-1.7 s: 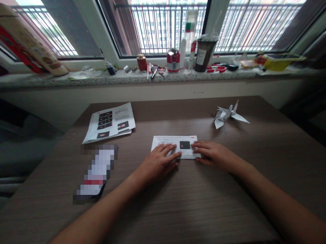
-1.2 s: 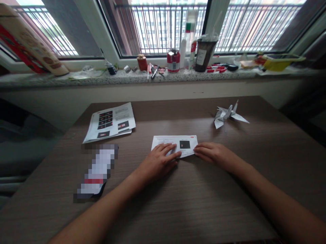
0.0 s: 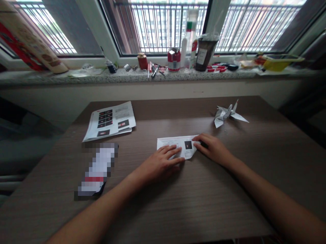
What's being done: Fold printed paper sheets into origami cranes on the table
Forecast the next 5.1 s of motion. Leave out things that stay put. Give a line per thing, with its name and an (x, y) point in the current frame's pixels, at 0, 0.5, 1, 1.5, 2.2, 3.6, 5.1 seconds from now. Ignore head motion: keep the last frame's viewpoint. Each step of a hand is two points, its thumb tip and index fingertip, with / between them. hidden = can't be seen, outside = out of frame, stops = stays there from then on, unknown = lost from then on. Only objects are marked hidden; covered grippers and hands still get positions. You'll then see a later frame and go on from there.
right hand: (195, 144)/(193, 142) (187, 140)/(187, 139) (183, 136)/(184, 137) stops

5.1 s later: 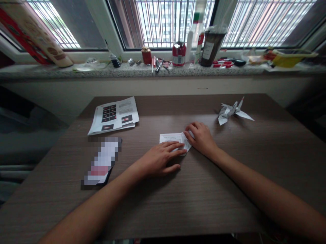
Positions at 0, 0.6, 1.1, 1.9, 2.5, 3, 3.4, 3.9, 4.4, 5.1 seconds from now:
left hand: (179, 167)/(189, 152) (180, 168)/(188, 154) (182, 172)/(189, 157) (185, 177)/(191, 156) (185, 177)/(190, 157) stops
right hand: (186, 132)/(187, 131) (195, 160)/(186, 151) (195, 156)/(187, 152) (193, 152)/(190, 152) (191, 148)/(192, 149) (197, 129)/(198, 131) (199, 127)/(198, 128) (193, 154)/(185, 138) (189, 145)/(184, 129) (183, 148)/(176, 135)

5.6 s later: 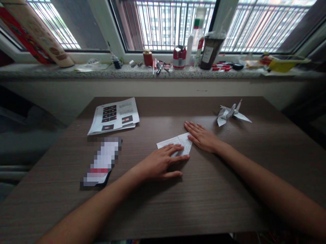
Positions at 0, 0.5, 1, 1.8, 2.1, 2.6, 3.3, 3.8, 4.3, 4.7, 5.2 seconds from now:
folded printed paper sheet: (180, 142) (178, 142) (180, 142) (173, 137) (173, 137) (174, 137) (183, 138) (185, 136) (186, 144) stops
left hand: (182, 176)/(190, 157) (182, 175)/(190, 158) (182, 175)/(189, 158) (179, 161)/(182, 149) (176, 153)/(180, 149) (176, 152)/(180, 148) (175, 148)/(178, 148) (173, 141)/(173, 142) (175, 149)/(178, 146) (177, 157)/(182, 149) (177, 158)/(182, 152)
right hand: (188, 137)/(184, 124) (183, 151)/(177, 136) (190, 140)/(187, 124) (198, 157)/(189, 146) (197, 154)/(190, 147) (199, 151)/(192, 149) (200, 148)/(197, 134) (204, 139)/(204, 140) (201, 141)/(198, 139) (201, 143)/(198, 136) (206, 161)/(199, 156)

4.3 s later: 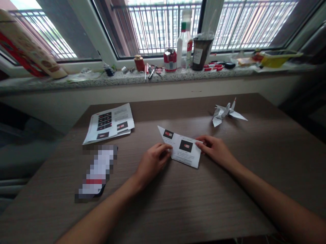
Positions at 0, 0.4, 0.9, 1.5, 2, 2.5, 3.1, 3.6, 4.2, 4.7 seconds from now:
left hand: (170, 154)/(173, 150) (173, 161)/(178, 153) (173, 163)/(179, 155) (176, 168)/(182, 161) stops
right hand: (197, 143)/(194, 141) (197, 145)/(194, 139) (202, 164)/(195, 159) (205, 157)/(196, 156) (195, 146)/(192, 147) (181, 139)/(180, 141) (180, 139)/(181, 139) stops

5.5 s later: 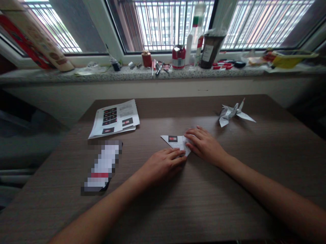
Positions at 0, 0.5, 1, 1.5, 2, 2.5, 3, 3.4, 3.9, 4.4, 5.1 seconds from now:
right hand: (187, 145)/(183, 138) (189, 153)/(182, 141) (189, 153)/(181, 140) (188, 152)/(181, 139) (188, 152)/(182, 139) (188, 153)/(182, 137) (196, 174)/(187, 156) (195, 174)/(187, 156) (199, 165)/(189, 150) (206, 147)/(201, 132) (196, 172)/(186, 154)

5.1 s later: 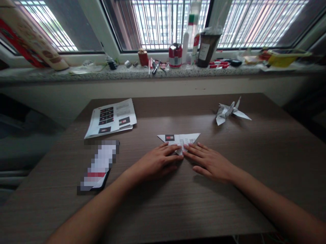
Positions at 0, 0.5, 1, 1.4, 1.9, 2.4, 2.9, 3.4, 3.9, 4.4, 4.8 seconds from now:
folded printed paper sheet: (180, 142) (180, 142) (180, 142) (180, 143) (180, 143) (180, 143) (180, 144) (183, 145) (193, 143) stops
left hand: (176, 168)/(184, 159) (174, 164)/(182, 158) (176, 164)/(183, 155) (177, 167)/(185, 158) (175, 159)/(182, 153) (178, 162)/(182, 152) (176, 158)/(179, 153) (175, 160)/(178, 155) (175, 149)/(178, 150) (180, 153)/(180, 146) (179, 150)/(179, 148)
right hand: (193, 170)/(183, 153) (193, 174)/(182, 158) (193, 169)/(185, 150) (195, 158)/(188, 143) (200, 147)/(196, 132) (201, 149)/(195, 138) (200, 151)/(195, 146) (204, 149)/(198, 147) (200, 152)/(194, 145) (202, 146)/(200, 150) (200, 147)/(201, 153)

